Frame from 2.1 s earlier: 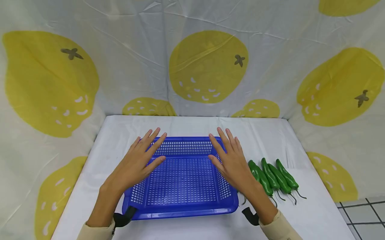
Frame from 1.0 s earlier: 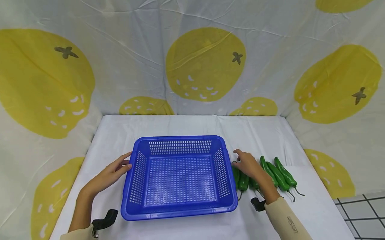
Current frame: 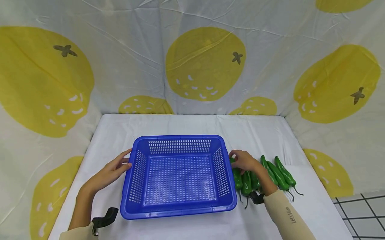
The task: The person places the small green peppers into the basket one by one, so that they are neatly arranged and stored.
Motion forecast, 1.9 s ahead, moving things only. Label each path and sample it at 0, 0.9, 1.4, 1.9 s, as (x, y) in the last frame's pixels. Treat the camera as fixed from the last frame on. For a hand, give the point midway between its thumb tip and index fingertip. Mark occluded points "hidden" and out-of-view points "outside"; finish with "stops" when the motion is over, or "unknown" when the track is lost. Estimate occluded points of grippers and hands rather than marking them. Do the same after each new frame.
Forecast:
small green pepper: (237, 175) (231, 151) (219, 145) (198, 148)
right hand: (225, 163) (221, 138) (208, 133) (187, 137)

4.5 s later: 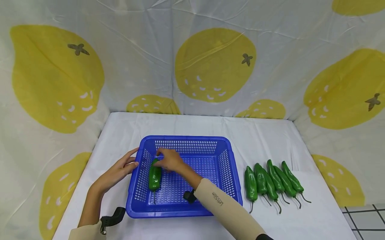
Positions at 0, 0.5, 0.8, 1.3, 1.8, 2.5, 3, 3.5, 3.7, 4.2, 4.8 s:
small green pepper: (250, 183) (250, 183) (250, 183) (250, 183) (250, 183) (250, 187) (251, 182) (252, 172) (251, 167) (245, 155) (225, 151)
right hand: (151, 160) (180, 151) (211, 147) (240, 156) (243, 166) (241, 176) (243, 171) (244, 162) (244, 157) (237, 145) (216, 140)

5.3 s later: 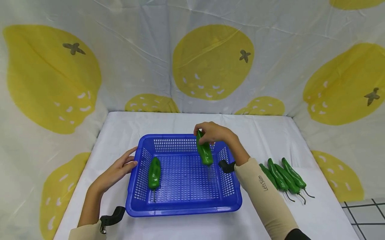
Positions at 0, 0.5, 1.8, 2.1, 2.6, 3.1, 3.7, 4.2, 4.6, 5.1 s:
small green pepper: (204, 149) (191, 158) (171, 172) stops
right hand: (194, 141) (180, 150) (162, 164) (160, 164) (160, 164) (186, 153) (248, 150) (259, 163) (255, 169) (249, 174)

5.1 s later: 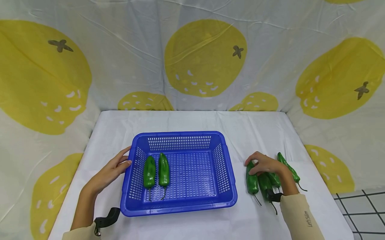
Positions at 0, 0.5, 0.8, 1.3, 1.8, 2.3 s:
small green pepper: (252, 179) (250, 179) (246, 179) (248, 170) (239, 153) (219, 150)
right hand: (245, 170) (243, 171) (242, 173) (244, 164) (235, 147) (214, 144)

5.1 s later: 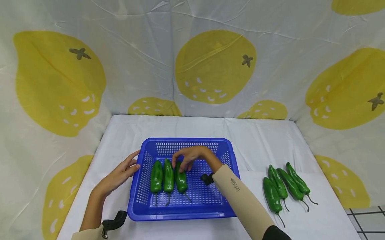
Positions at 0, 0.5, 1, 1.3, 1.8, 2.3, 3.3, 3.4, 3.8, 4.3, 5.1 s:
small green pepper: (271, 195) (271, 195) (271, 195) (271, 195) (271, 195) (271, 195) (274, 197) (274, 198) (273, 198) (270, 187) (250, 164)
right hand: (173, 170) (176, 166) (200, 157) (222, 153) (250, 158) (262, 174) (262, 190) (262, 190) (261, 189) (258, 177) (237, 155)

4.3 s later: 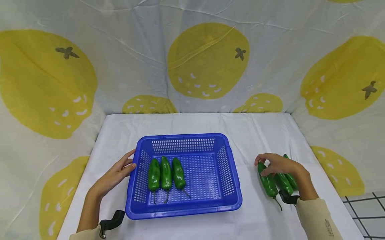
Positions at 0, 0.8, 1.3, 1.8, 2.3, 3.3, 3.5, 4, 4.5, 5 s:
small green pepper: (267, 180) (247, 158) (223, 155) (208, 159) (197, 168) (187, 174) stops
right hand: (255, 171) (234, 150) (210, 146) (194, 151) (184, 161) (177, 166) (177, 166) (181, 163) (196, 154) (234, 150)

